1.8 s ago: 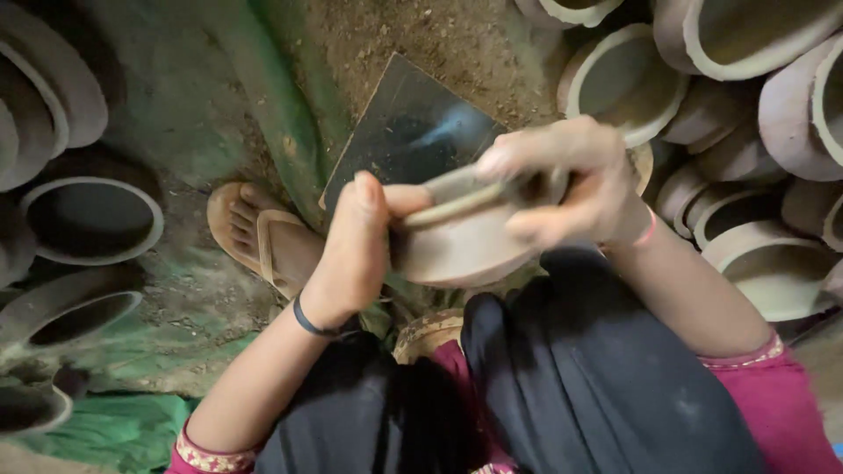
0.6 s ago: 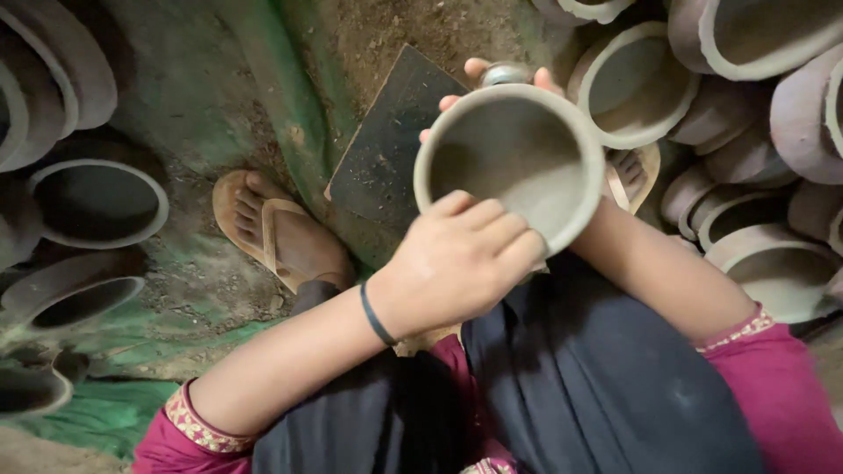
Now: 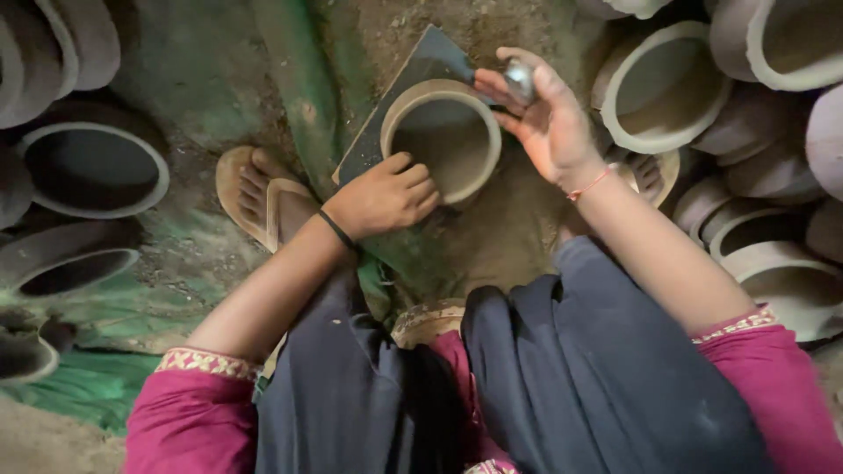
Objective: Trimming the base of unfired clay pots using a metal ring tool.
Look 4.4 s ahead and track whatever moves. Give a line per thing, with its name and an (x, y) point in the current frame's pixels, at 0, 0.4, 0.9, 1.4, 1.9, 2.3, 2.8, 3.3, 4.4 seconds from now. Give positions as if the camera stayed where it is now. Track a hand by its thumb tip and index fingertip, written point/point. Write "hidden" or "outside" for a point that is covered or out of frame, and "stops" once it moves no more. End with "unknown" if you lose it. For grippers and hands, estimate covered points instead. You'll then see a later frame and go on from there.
unfired clay pot: (441, 140) (446, 138) (444, 143) (435, 127) (433, 128) (442, 132) (537, 136) (514, 164) (523, 167)
metal ring tool: (519, 82) (454, 79) (421, 102) (522, 116) (467, 84) (501, 216) (617, 75) (568, 71) (531, 233)
left hand: (422, 205)/(422, 197) (428, 202)/(446, 182) (425, 203)/(426, 193) (439, 186)/(446, 146) (393, 110)/(388, 53) (429, 136)/(415, 98) (507, 153)/(515, 153) (497, 194)/(522, 186) (497, 297)/(499, 256)
right hand: (544, 71)/(502, 54) (451, 100)/(426, 64) (427, 135)/(393, 98) (506, 138)/(511, 87) (461, 130)/(450, 68) (502, 237)/(486, 205) (631, 73)/(596, 63) (533, 109)/(537, 19) (486, 267)/(505, 169)

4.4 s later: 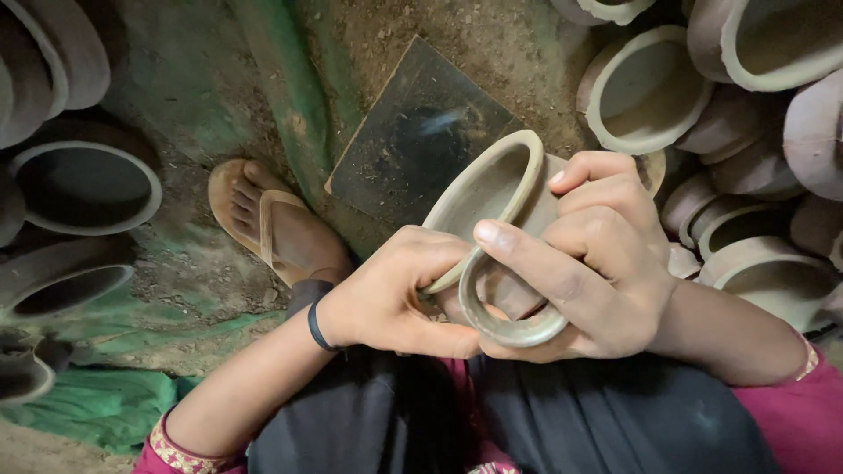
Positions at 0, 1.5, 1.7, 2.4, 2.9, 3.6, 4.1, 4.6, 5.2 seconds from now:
unfired clay pot: (507, 211) (459, 201) (478, 202) (476, 199) (478, 207) (484, 202) (474, 195) (461, 204) (447, 200)
metal ring tool: (514, 295) (581, 288) (525, 102) (534, 195) (541, 192) (489, 276) (504, 256) (613, 256) (536, 253)
left hand: (478, 344)/(480, 295) (416, 287)/(438, 202) (442, 303)/(440, 285) (488, 302)/(471, 268) (471, 256)/(476, 265) (438, 247)/(463, 279) (484, 318)/(489, 255) (486, 310)/(490, 258) (485, 299)/(482, 247)
right hand: (466, 321)/(488, 229) (513, 308)/(560, 220) (553, 108)/(530, 98) (478, 237)/(536, 115) (516, 207)/(557, 95) (449, 290)/(455, 221) (467, 291)/(471, 205) (618, 303)/(557, 196) (515, 284)/(511, 218)

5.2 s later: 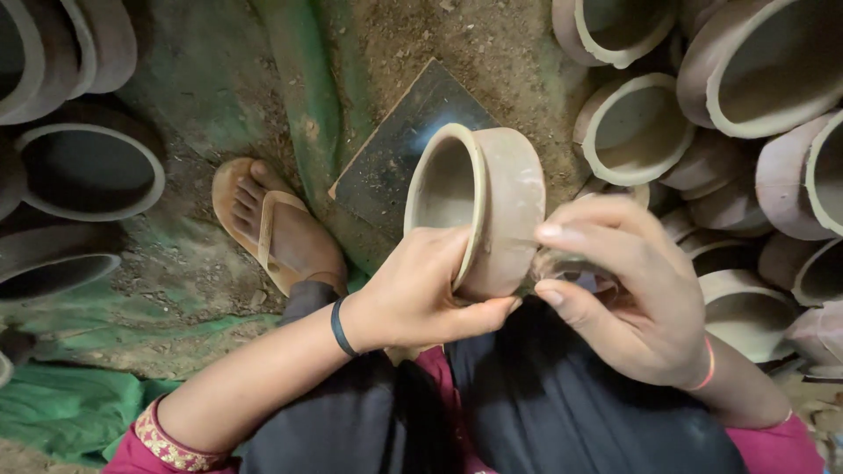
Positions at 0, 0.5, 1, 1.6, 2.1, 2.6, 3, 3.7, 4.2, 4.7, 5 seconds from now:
unfired clay pot: (477, 211) (466, 208) (477, 207) (485, 205) (480, 205) (478, 199) (483, 205) (508, 228) (507, 228) (513, 224) (505, 227)
metal ring tool: (569, 267) (570, 258) (539, 280) (557, 256) (555, 220) (535, 249) (610, 156) (527, 308) (528, 308) (537, 310) (557, 314)
left hand: (507, 309)/(508, 259) (505, 303)/(507, 251) (519, 312)/(505, 255) (525, 296)/(513, 241) (532, 296)/(519, 242) (522, 290)/(511, 237) (527, 297)/(524, 217) (502, 363)/(521, 311) (502, 365)/(522, 300) (501, 366)/(513, 313) (509, 361)/(513, 309)
right hand: (542, 296)/(552, 232) (526, 286)/(553, 220) (497, 303)/(528, 237) (522, 280)/(540, 207) (531, 243)/(538, 187) (500, 276)/(516, 211) (575, 202)/(616, 119) (475, 336)/(514, 246) (482, 344)/(502, 255) (484, 333)/(508, 246) (528, 343)/(539, 253)

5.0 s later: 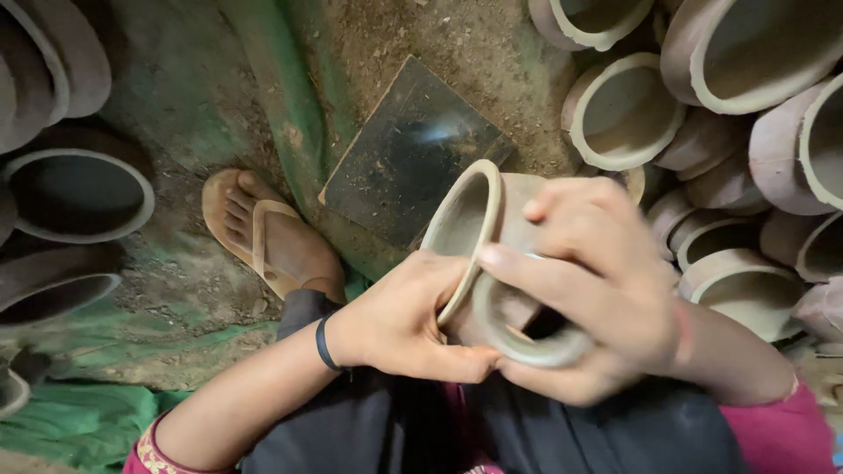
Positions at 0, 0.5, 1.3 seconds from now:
unfired clay pot: (481, 230) (463, 229) (442, 229)
metal ring tool: (531, 316) (582, 287) (555, 280)
left hand: (493, 362)/(496, 311) (471, 341)/(475, 294) (427, 336)/(446, 256)
right hand: (507, 344)/(509, 257) (546, 325)/(550, 228) (514, 304)/(551, 233)

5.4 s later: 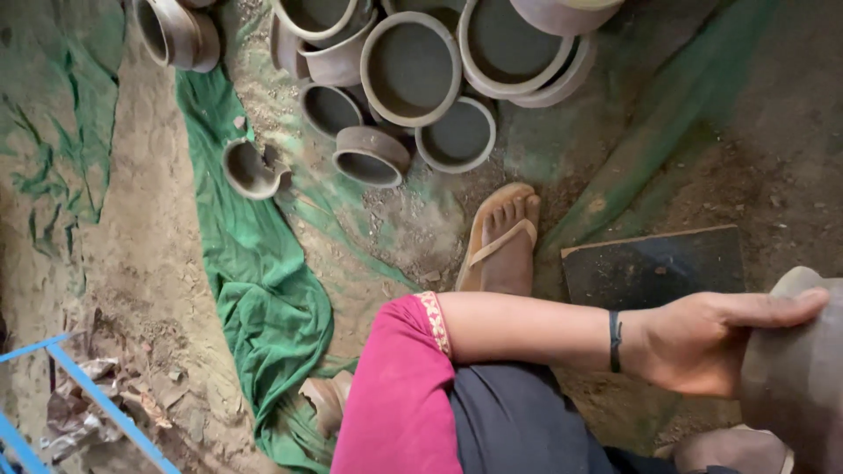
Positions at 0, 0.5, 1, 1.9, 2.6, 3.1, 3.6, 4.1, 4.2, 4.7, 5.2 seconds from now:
unfired clay pot: (797, 362) (781, 363) (811, 378) (752, 334) (737, 371) (741, 384) (771, 404) (707, 416) (704, 417) (720, 408) (696, 392)
metal ring tool: hidden hidden hidden (838, 363) outside outside outside (818, 448) (800, 445) (831, 449) outside
left hand: (793, 312)/outside outside (752, 338)/(777, 350) (720, 326)/(737, 315) (645, 324)/(695, 311) (648, 343)/(701, 333) (749, 389)/(804, 363) (647, 390)/(684, 391) (646, 391)/(681, 395) (678, 379)/(710, 380) (683, 363)/(701, 370)

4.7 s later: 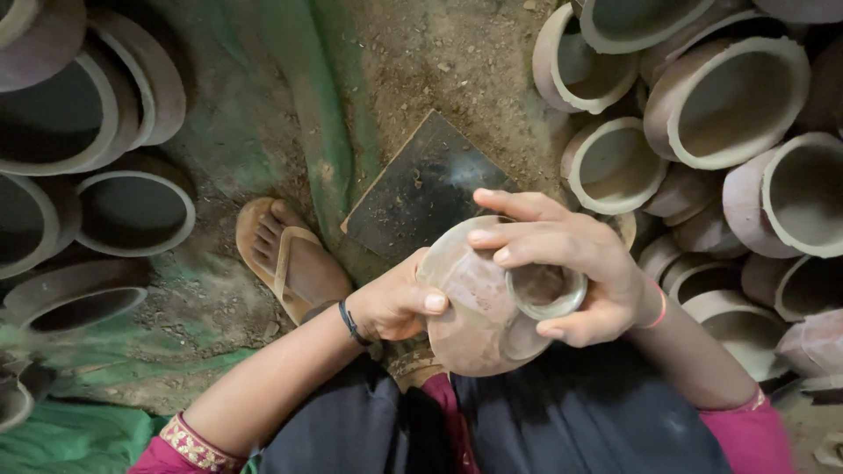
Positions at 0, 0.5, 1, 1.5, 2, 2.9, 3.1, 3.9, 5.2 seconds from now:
unfired clay pot: (483, 300) (485, 280) (492, 258) (468, 235) (501, 257) (465, 222) (467, 223) (458, 218) (495, 245)
metal ring tool: (545, 283) (537, 235) (501, 183) (551, 282) (495, 163) (534, 304) (544, 302) (525, 295) (511, 160)
left hand: (443, 302)/(494, 255) (445, 279)/(490, 247) (481, 320)/(473, 307) (391, 201)/(462, 195) (506, 355)/(514, 319) (383, 187)/(453, 181) (385, 194)/(459, 185) (397, 216)/(464, 185) (468, 278)/(467, 296)
right hand: (550, 326)/(508, 252) (514, 317)/(488, 208) (532, 167)/(488, 176) (546, 314)/(534, 205) (526, 173)/(489, 148) (516, 345)/(526, 264) (527, 348)/(538, 259) (512, 335)/(527, 239) (520, 164)/(504, 166)

